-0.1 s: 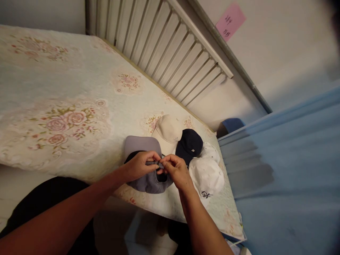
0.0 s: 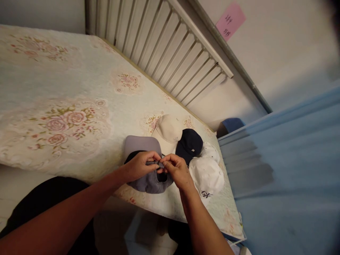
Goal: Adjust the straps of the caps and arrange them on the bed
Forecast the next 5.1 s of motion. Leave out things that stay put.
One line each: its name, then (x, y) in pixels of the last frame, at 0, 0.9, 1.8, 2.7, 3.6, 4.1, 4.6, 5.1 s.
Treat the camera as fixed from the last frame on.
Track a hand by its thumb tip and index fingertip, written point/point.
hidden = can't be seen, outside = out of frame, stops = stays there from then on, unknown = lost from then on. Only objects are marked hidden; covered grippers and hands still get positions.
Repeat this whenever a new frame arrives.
gray baseball cap: (146, 166) (145, 166) (144, 167) (148, 172) (159, 185) (167, 192) (174, 192) (175, 192)
left hand: (158, 166)/(161, 163) (157, 161)/(155, 159) (155, 166)/(152, 166) (159, 174)/(156, 181) (176, 199)/(170, 205) (187, 203)/(185, 195) (197, 200)/(195, 190) (197, 202)/(194, 189)
right hand: (162, 161)/(161, 162) (158, 164)/(159, 160) (160, 171)/(157, 165) (163, 187)/(161, 180) (173, 203)/(170, 198) (188, 205)/(185, 206) (186, 208)/(181, 211) (188, 206)/(186, 212)

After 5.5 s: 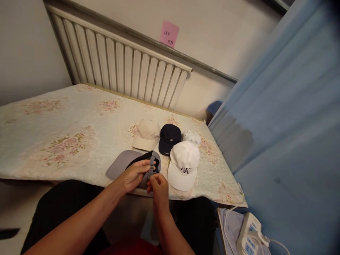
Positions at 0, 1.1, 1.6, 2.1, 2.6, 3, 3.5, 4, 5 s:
gray baseball cap: (136, 166) (137, 168) (140, 163) (163, 163) (164, 174) (160, 173) (160, 171) (155, 172) (154, 175)
left hand: (152, 167)/(155, 163) (154, 173)/(150, 178) (156, 158)/(155, 162) (165, 144)/(165, 145) (163, 147)/(166, 147) (150, 147)/(153, 140) (150, 161)/(156, 153) (146, 156)/(153, 154) (150, 163)/(156, 160)
right hand: (151, 176)/(150, 181) (151, 182)/(150, 184) (152, 186)/(150, 187) (158, 182)/(151, 184) (154, 184)/(152, 183) unknown

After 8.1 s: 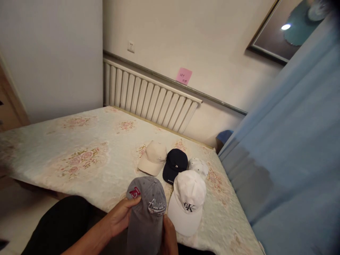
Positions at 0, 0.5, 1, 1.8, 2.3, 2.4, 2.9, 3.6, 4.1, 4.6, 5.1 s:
gray baseball cap: (146, 211) (146, 212) (147, 214) (141, 220) (141, 232) (141, 231) (146, 230) (145, 209) (143, 198) (143, 193) (149, 202)
left hand: (143, 199)/(149, 198) (143, 198)/(148, 198) (143, 202)/(149, 200) (134, 191)/(141, 194) (136, 196)/(144, 198) (136, 195)/(145, 198) (136, 203)/(145, 202) (139, 196)/(146, 190) (144, 193)/(148, 192) (140, 184)/(145, 177) (153, 197)/(160, 194)
right hand: (165, 214)/(157, 215) (164, 214)/(157, 215) (164, 214)/(158, 213) (165, 222)/(159, 208) (165, 231)/(161, 216) (165, 229)/(161, 215) (171, 221)/(163, 213) (169, 216)/(157, 212) (156, 229)/(148, 220) (165, 218)/(159, 216) (161, 213)/(155, 199)

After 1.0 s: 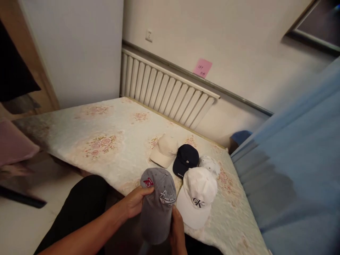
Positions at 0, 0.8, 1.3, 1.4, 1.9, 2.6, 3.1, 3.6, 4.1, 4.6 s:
gray baseball cap: (158, 201) (153, 206) (153, 216) (154, 216) (158, 215) (157, 197) (157, 186) (156, 182) (162, 191) (164, 185)
left hand: (156, 190)/(161, 189) (147, 178)/(153, 183) (150, 183)/(157, 186) (150, 183)/(157, 187) (150, 190)/(158, 190) (153, 184)/(159, 179) (157, 182)/(162, 182) (154, 173)/(158, 167) (166, 187)/(173, 185) (160, 178)/(166, 176)
right hand: (173, 204)/(167, 201) (175, 212)/(170, 198) (176, 220)/(172, 205) (176, 218)/(172, 204) (182, 212)/(173, 203) (180, 207)/(168, 201) (168, 216)/(160, 207) (175, 208)/(170, 205) (173, 202)/(167, 189) (178, 200)/(169, 189)

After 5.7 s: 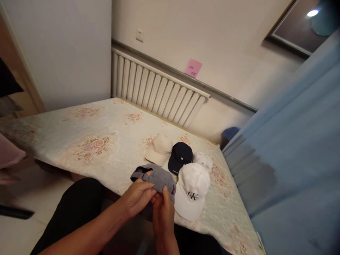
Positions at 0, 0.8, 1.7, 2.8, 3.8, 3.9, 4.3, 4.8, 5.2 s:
left hand: (158, 183)/(161, 168) (146, 167)/(152, 162) (147, 169)/(155, 166) (146, 169)/(150, 163) (145, 169)/(151, 163) (144, 168)/(150, 162) (153, 176)/(158, 170) (146, 171)/(153, 166) (154, 177)/(159, 171)
right hand: (166, 186)/(159, 178) (172, 189)/(164, 182) (171, 188)/(164, 181) (174, 189)/(167, 180) (172, 190)/(171, 185) (174, 190)/(172, 186) (169, 192)/(166, 180) (172, 190)/(172, 179) (166, 192)/(167, 180)

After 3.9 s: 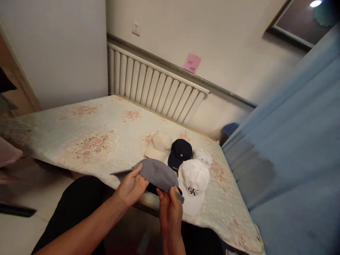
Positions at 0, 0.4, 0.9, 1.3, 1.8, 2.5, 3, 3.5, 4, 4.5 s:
gray baseball cap: (154, 177) (154, 180) (154, 180) (156, 182) (159, 182) (161, 182) (160, 184) (157, 196) (157, 199) (153, 203)
left hand: (143, 165)/(149, 159) (152, 172)/(157, 167) (146, 168)/(152, 163) (153, 173)/(158, 168) (151, 173)/(157, 166) (148, 175)/(154, 170) (135, 167)/(152, 166) (142, 169)/(159, 174) (149, 177)/(158, 179) (147, 179)/(157, 180)
right hand: (173, 186)/(172, 182) (169, 188)/(166, 176) (171, 186)/(171, 176) (166, 188)/(166, 176) (172, 186)/(170, 175) (174, 185)/(177, 175) (175, 187)/(173, 178) (175, 192)/(171, 188) (178, 192)/(170, 188) (171, 192)/(164, 189)

